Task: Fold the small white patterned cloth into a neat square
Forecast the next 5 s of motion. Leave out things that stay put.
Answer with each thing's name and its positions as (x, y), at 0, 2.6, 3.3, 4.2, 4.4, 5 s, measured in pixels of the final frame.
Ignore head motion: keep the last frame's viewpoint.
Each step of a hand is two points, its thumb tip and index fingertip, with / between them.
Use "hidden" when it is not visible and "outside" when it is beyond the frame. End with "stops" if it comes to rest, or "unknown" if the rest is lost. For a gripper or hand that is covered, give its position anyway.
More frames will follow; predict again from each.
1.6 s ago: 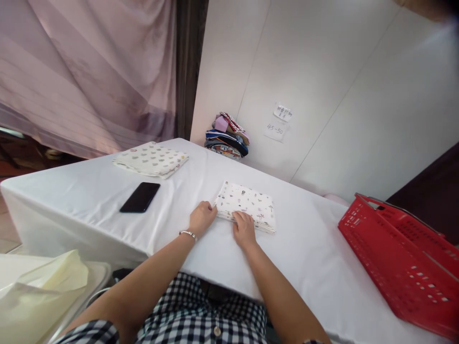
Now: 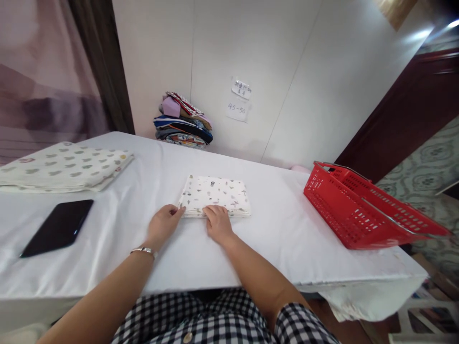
small white patterned cloth: (215, 196) (206, 198) stops
left hand: (183, 208)/(178, 215) (174, 207)/(166, 201) (180, 216)/(183, 212) (202, 213)/(201, 215) stops
right hand: (209, 220)/(201, 210) (236, 207)/(234, 202) (239, 209)/(236, 203) (227, 216)/(221, 215) (226, 215)/(221, 214) (222, 217)/(217, 213)

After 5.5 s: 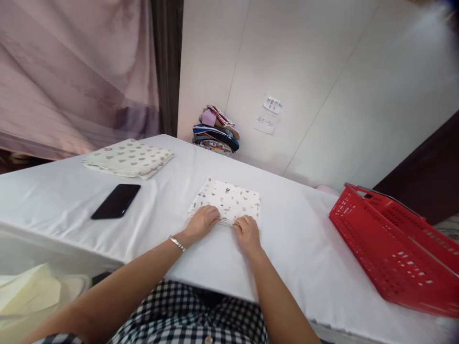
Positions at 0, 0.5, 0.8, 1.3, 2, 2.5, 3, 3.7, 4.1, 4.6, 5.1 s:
small white patterned cloth: (229, 203) (228, 204) (229, 205) (234, 209) (236, 208) (232, 213) (232, 211) (231, 210) (231, 211) (233, 203) (233, 199)
left hand: (219, 218)/(219, 220) (196, 211)/(195, 215) (194, 205)/(192, 207) (216, 229)/(213, 232) (202, 196)/(206, 189) (195, 203)/(199, 203) (204, 220)/(218, 212) (214, 237)/(232, 230) (224, 235)/(238, 232) (223, 216)/(233, 206) (232, 192)/(236, 179)
right hand: (237, 225)/(234, 224) (254, 223)/(252, 228) (255, 224)/(258, 217) (245, 215)/(244, 207) (219, 241)/(216, 228) (235, 250)/(227, 241) (233, 251)/(224, 239) (241, 248)/(233, 240) (268, 223)/(270, 213) (272, 210)/(273, 206) (266, 219)/(270, 207)

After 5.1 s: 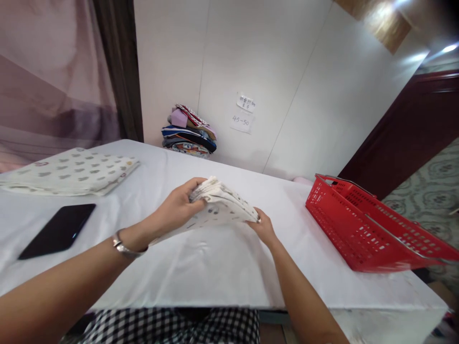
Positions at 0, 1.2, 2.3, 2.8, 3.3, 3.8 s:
small white patterned cloth: (210, 205) (221, 238) (214, 241) (213, 239) (217, 238) (219, 235)
left hand: (206, 200)/(210, 186) (194, 209)/(193, 204) (193, 208)/(194, 208) stops
right hand: (248, 220)/(250, 207) (244, 209)/(244, 207) (224, 207)/(223, 208) (191, 215)/(193, 202) (238, 212)/(241, 203) (184, 244)/(194, 224)

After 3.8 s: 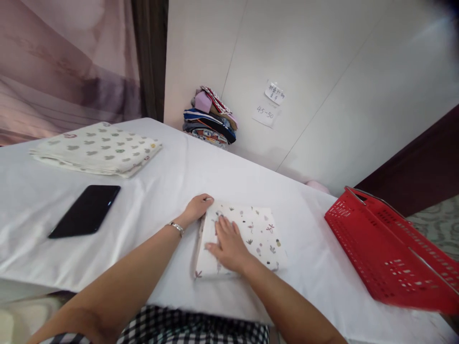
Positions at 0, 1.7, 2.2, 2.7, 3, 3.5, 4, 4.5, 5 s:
small white patterned cloth: (240, 238) (235, 239) (239, 237) (257, 162) (229, 208) stops
left hand: (212, 201)/(213, 203) (216, 203)/(210, 191) (217, 201)/(211, 195) (218, 159)/(221, 127) (195, 225)/(207, 214) (203, 228)/(203, 220) (206, 228)/(203, 225) (209, 226)/(205, 226) (224, 226)/(222, 224)
right hand: (207, 244)/(215, 221) (261, 207)/(266, 200) (269, 205)/(272, 194) (293, 186)/(307, 165) (265, 233)/(258, 221) (272, 224)/(270, 227) (266, 224)/(267, 220) (267, 226)/(264, 225) (254, 229)/(249, 225)

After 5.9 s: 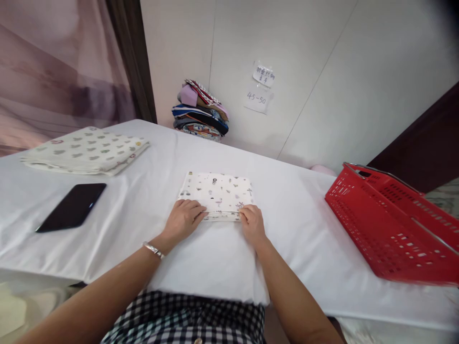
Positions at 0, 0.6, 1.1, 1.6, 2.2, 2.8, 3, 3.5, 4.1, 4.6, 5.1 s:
left hand: (206, 212)/(206, 211) (203, 212)/(204, 215) (205, 216)/(206, 214) (206, 213)/(208, 214) (206, 215)/(206, 215) (206, 215)/(205, 216) (203, 215)/(202, 216) (188, 216)/(189, 215) (188, 217)/(188, 216) (201, 216)/(203, 216) (215, 215)/(217, 214)

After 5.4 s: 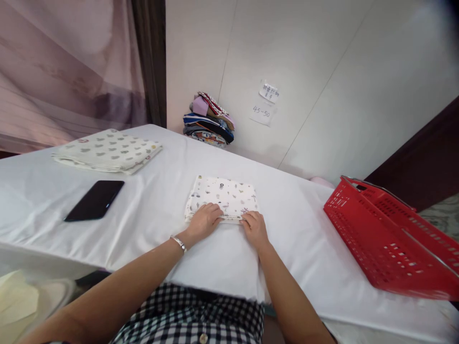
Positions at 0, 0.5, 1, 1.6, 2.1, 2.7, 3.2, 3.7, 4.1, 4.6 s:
left hand: (221, 217)/(222, 218) (220, 218)/(220, 218) (184, 216)/(187, 213) (188, 213)/(192, 214) (184, 213)/(187, 217) (184, 217)/(188, 219) (187, 215)/(188, 218) (182, 218)/(188, 218) (200, 212)/(200, 215) (199, 214)/(197, 217)
right hand: (243, 220)/(240, 219) (235, 221)/(231, 218) (236, 221)/(232, 218) (236, 222)/(233, 217) (237, 223)/(233, 217) (237, 223)/(233, 217) (237, 223)/(233, 217) (237, 223)/(233, 217) (238, 224)/(233, 217) (259, 222)/(254, 219)

